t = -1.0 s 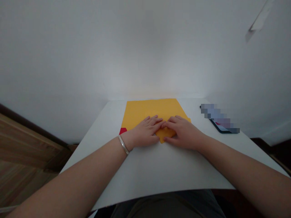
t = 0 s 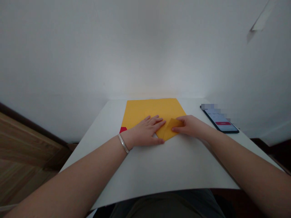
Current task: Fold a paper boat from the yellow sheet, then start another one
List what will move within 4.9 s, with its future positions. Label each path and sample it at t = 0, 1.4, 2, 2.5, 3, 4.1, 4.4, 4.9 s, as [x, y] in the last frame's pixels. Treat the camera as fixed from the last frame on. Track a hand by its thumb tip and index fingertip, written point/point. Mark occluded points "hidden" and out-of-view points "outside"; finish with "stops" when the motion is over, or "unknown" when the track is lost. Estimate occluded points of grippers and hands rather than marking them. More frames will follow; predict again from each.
right hand: [173, 129]/[175, 129] [171, 123]/[173, 118] [168, 129]/[168, 131] [164, 138]/[166, 130] [166, 139]/[170, 132] [181, 130]/[188, 126] [182, 130]/[188, 127] [177, 125]/[184, 127]

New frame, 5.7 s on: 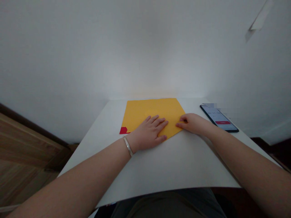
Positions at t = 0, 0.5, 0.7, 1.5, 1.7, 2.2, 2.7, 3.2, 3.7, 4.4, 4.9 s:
small yellow paper sheet: [170, 125] [171, 125] [171, 124] [170, 128] [170, 128] [169, 126] [168, 124] [165, 126] [164, 126] [164, 127] [164, 124]
right hand: [176, 124]/[182, 127] [172, 130]/[177, 121] [170, 133]/[175, 120] [186, 130]/[189, 124] [187, 129]/[192, 125] [177, 130]/[181, 124] [167, 135]/[176, 126] [175, 132]/[182, 126] [178, 129]/[186, 126] [179, 125]/[187, 127] [170, 136]/[166, 120]

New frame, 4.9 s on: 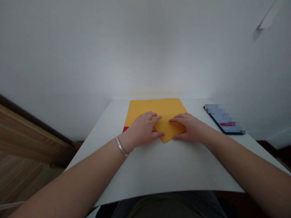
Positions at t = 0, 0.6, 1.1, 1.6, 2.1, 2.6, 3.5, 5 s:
left hand: [163, 133]/[161, 118] [166, 138]/[166, 126] [166, 140]/[168, 127] [162, 135]/[168, 124] [164, 135]/[164, 123] [160, 131]/[162, 130] [152, 118]/[151, 119] [161, 130]/[161, 130]
right hand: [174, 137]/[170, 122] [171, 136]/[169, 121] [171, 133]/[168, 122] [176, 125]/[175, 120] [177, 125]/[173, 122] [177, 119]/[175, 114] [179, 130]/[168, 123] [172, 130]/[168, 131]

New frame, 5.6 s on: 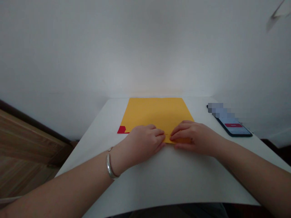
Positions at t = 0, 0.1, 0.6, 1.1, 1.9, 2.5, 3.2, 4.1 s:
small yellow paper sheet: [167, 136] [168, 136] [169, 140] [171, 142] [165, 135] [166, 138] [163, 142] [165, 142]
left hand: [164, 142]/[163, 142] [165, 143]/[164, 141] [165, 144]/[167, 144] [162, 139]/[159, 140] [156, 135]/[158, 134] [158, 137]/[158, 138] [155, 138]/[151, 137] [143, 143]/[140, 142]
right hand: [175, 145]/[171, 143] [176, 144]/[171, 143] [179, 147]/[173, 142] [183, 139]/[176, 139] [178, 136]/[168, 133] [173, 135]/[169, 138] [164, 139]/[165, 136] [166, 141]/[168, 137]

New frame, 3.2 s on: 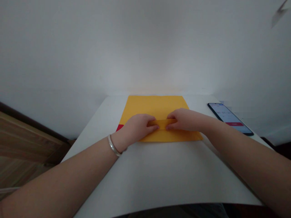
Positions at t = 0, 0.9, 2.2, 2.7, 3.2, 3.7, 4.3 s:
left hand: [157, 126]/[153, 126] [145, 131]/[142, 131] [138, 131]/[139, 129] [159, 123]/[165, 115] [166, 133]/[170, 117] [169, 142]/[174, 124] [168, 142]/[173, 126]
right hand: [167, 128]/[168, 126] [168, 130]/[171, 127] [170, 131]/[165, 118] [170, 131]/[165, 120] [170, 130]/[168, 123] [175, 130]/[181, 127] [184, 131]/[190, 128]

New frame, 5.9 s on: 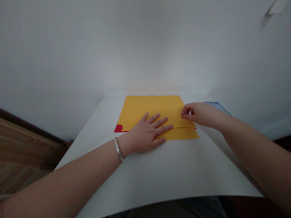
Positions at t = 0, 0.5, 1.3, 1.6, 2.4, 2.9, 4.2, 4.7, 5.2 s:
small yellow paper sheet: [167, 130] [168, 128] [165, 122] [163, 122] [166, 123] [168, 125] [167, 121] stops
left hand: [167, 140]/[173, 127] [165, 136]/[173, 124] [149, 123]/[150, 125] [139, 121]/[143, 123] [159, 120]/[161, 112] [145, 124]/[153, 112] [154, 118]/[158, 109] [149, 119]/[153, 111] [145, 117]/[151, 112]
right hand: [185, 116]/[183, 118] [176, 124]/[170, 125] [174, 125]/[164, 123] [173, 124]/[164, 123] [173, 126]/[163, 124] [175, 128]/[165, 126] [184, 123]/[179, 126] unknown

